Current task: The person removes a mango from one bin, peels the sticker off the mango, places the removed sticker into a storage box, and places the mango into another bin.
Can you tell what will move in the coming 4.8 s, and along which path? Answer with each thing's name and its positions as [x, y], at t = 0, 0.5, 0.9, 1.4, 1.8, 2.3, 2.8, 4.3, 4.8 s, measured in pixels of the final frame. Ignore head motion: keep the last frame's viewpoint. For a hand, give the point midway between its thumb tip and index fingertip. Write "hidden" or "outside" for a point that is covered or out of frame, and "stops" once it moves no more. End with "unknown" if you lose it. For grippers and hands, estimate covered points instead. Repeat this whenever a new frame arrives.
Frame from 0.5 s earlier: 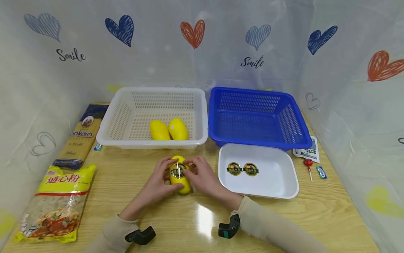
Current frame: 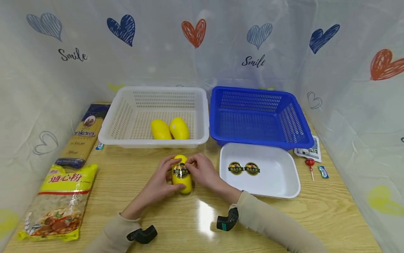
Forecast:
round black and gold sticker: [181, 171] [180, 171] [179, 170] [193, 157] [257, 158] [267, 169] stops
right hand: [184, 166] [184, 166] [181, 169] [197, 155] [256, 158] [266, 167] [266, 168] [266, 169] [261, 169]

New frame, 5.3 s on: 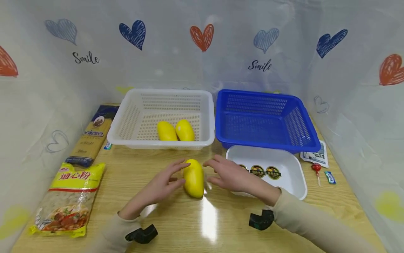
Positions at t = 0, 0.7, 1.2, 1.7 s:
yellow mango: [194, 178] [180, 175] [191, 120] hidden
left hand: [184, 171] [115, 124] [115, 129] unknown
right hand: [205, 173] [176, 174] [186, 118] unknown

